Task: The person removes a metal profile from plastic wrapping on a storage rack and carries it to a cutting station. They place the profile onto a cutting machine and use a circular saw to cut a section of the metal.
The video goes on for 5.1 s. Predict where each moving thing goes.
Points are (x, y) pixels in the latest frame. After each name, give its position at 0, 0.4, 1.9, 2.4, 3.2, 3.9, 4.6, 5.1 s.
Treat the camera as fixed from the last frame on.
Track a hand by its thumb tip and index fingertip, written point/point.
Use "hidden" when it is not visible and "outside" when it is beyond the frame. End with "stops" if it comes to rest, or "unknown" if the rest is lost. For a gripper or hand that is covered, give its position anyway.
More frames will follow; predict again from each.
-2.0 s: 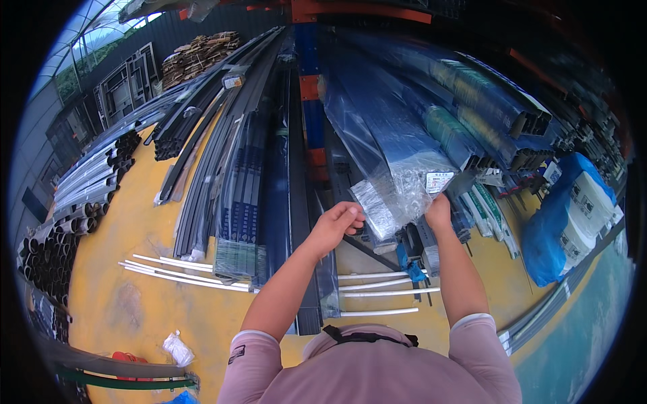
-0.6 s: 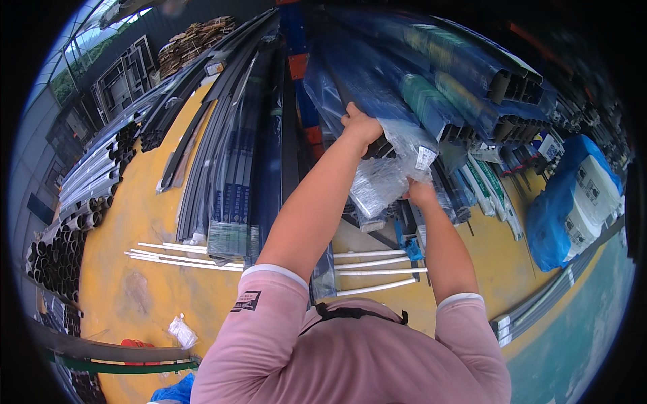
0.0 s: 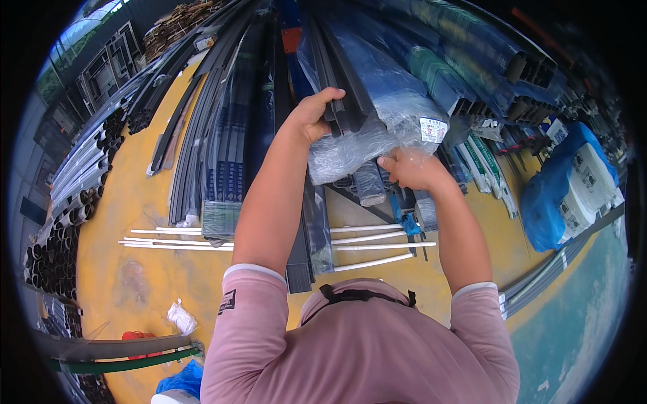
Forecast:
bundle of long dark grey metal profiles: (332, 71) (337, 72) (344, 71) (345, 69) (346, 66) (345, 70) (352, 76) (357, 77)
clear plastic wrapping with label: (389, 123) (400, 97) (426, 78) (434, 69) (436, 74) stops
left hand: (344, 91)/(347, 96) (352, 89)/(356, 94) (372, 86)/(363, 87) (369, 85)/(365, 86) (364, 82)/(366, 84) (333, 83)/(360, 85) (345, 88)/(360, 85) (351, 91)/(369, 87)
right hand: (390, 159)/(402, 165) (392, 91)/(394, 69) (410, 101)/(411, 101) (392, 90)/(394, 87) (383, 92)/(383, 83) (378, 86)/(372, 78) (416, 93)/(416, 94) (408, 88)/(410, 91)

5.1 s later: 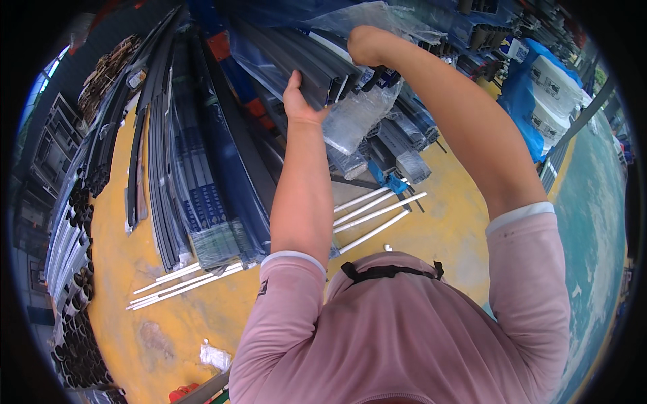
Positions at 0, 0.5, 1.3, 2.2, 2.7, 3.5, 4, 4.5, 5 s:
bundle of long dark grey metal profiles: (298, 56) (307, 55) (302, 52) (281, 59) (279, 59) (484, 256) (523, 377) hidden hidden
clear plastic wrapping with label: (369, 18) (369, 18) (369, 18) (369, 18) (362, 50) (419, 91) outside stops
left hand: (297, 71)/(314, 61) (293, 73)/(308, 63) (284, 72)/(299, 63) (273, 85)/(288, 61) (281, 86)/(293, 67) (470, 303)/(500, 274) outside/(546, 391) outside outside
right hand: (354, 50)/(357, 51) (363, 51)/(348, 46) (364, 76)/(352, 56) (348, 85)/(315, 58) (373, 93)/(353, 78) (417, 147)/(403, 123) (511, 392)/(551, 335) unknown

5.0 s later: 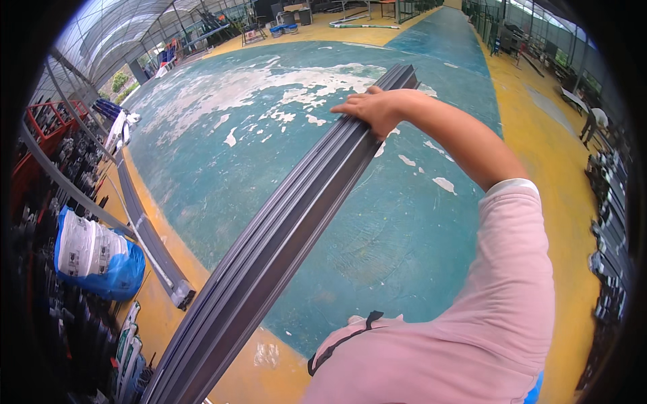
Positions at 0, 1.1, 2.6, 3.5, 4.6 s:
bundle of long dark grey metal profiles: (265, 252) outside (418, 46) (440, 31) (470, 30)
left hand: outside/(146, 403) outside (399, 62)/(406, 64) (454, 26)/(456, 29) (473, 30)/(472, 32)
right hand: (383, 139)/(335, 111) (354, 135)/(342, 128) (407, 53)/(403, 48) (441, 32)/(449, 25) (465, 33)/(470, 29)

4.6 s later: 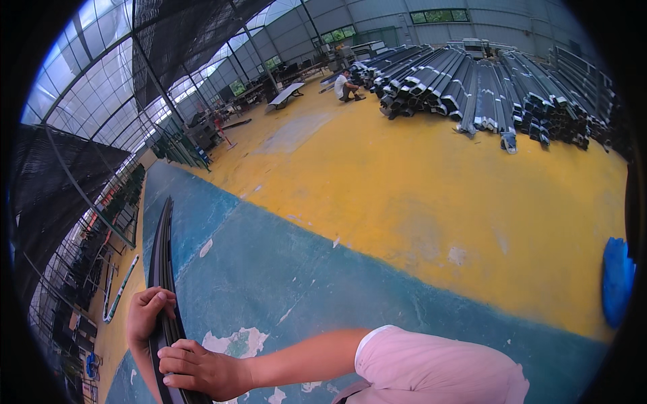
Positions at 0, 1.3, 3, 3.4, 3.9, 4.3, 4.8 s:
bundle of long dark grey metal profiles: (168, 333) (137, 275) (134, 284) (133, 284) (135, 279) (139, 276) (133, 291)
left hand: (164, 293)/(173, 299) (128, 246)/(136, 249) (123, 257)/(131, 259) (122, 256)/(130, 259) (124, 253)/(132, 256) (127, 250)/(135, 254) (123, 267)/(130, 270)
right hand: (189, 387)/(169, 381) (142, 320)/(129, 302) (141, 328)/(126, 309) (140, 329)/(126, 310) (143, 324)/(129, 306) (147, 321)/(134, 299) (142, 333)/(127, 314)

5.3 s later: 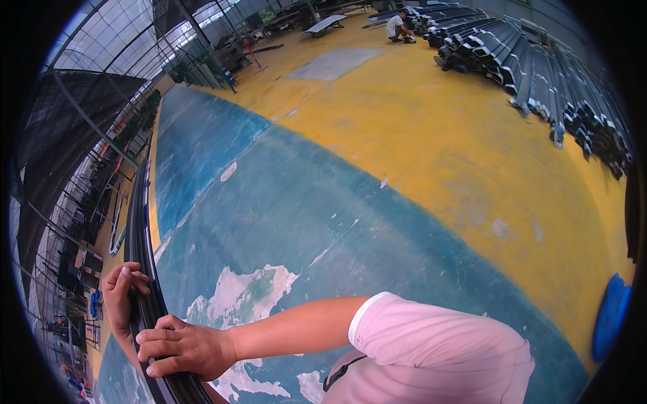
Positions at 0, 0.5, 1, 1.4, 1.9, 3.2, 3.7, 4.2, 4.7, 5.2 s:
bundle of long dark grey metal profiles: (150, 311) (150, 362) (141, 363) (115, 345) (103, 355) (81, 351) (77, 349) (74, 348) stops
left hand: (125, 266)/(137, 265) (120, 292)/(132, 290) (113, 295)/(120, 294) (99, 296)/(105, 296) (93, 323)/(96, 323) (77, 343)/(79, 343) (73, 343)/(75, 343) (71, 343)/(72, 343) stops
right hand: (180, 380)/(157, 376) (167, 381)/(143, 377) (140, 359)/(125, 349) (114, 342)/(104, 333) (102, 352)/(95, 344) (81, 350)/(77, 345) (77, 348)/(73, 344) (73, 347)/(70, 344) stops

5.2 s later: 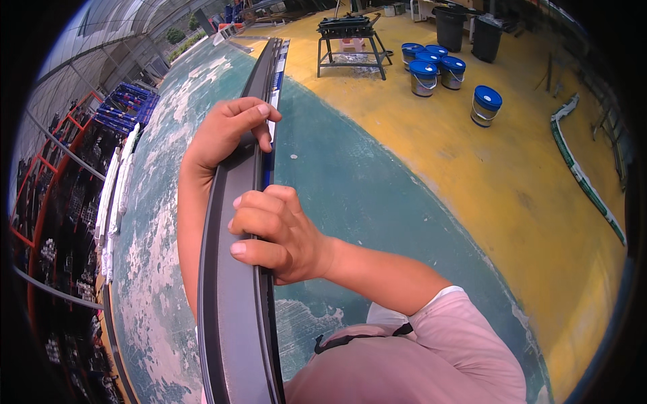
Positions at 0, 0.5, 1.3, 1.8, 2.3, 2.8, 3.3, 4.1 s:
bundle of long dark grey metal profiles: (238, 278) (243, 66) (252, 26) (254, 19) (260, 11) (264, 8) outside outside
left hand: (268, 109)/(277, 120) (262, 29)/(267, 34) (269, 9)/(270, 12) (268, 5)/(269, 7) (272, 1)/(273, 2) (273, 0)/(274, 1) outside outside
right hand: (245, 256)/(239, 251) (247, 61)/(246, 45) (331, 105)/(336, 110) (307, 62)/(310, 64) (307, 55)/(309, 56) (302, 39)/(304, 40) (304, 36)/(306, 38) (295, 31)/(295, 32)

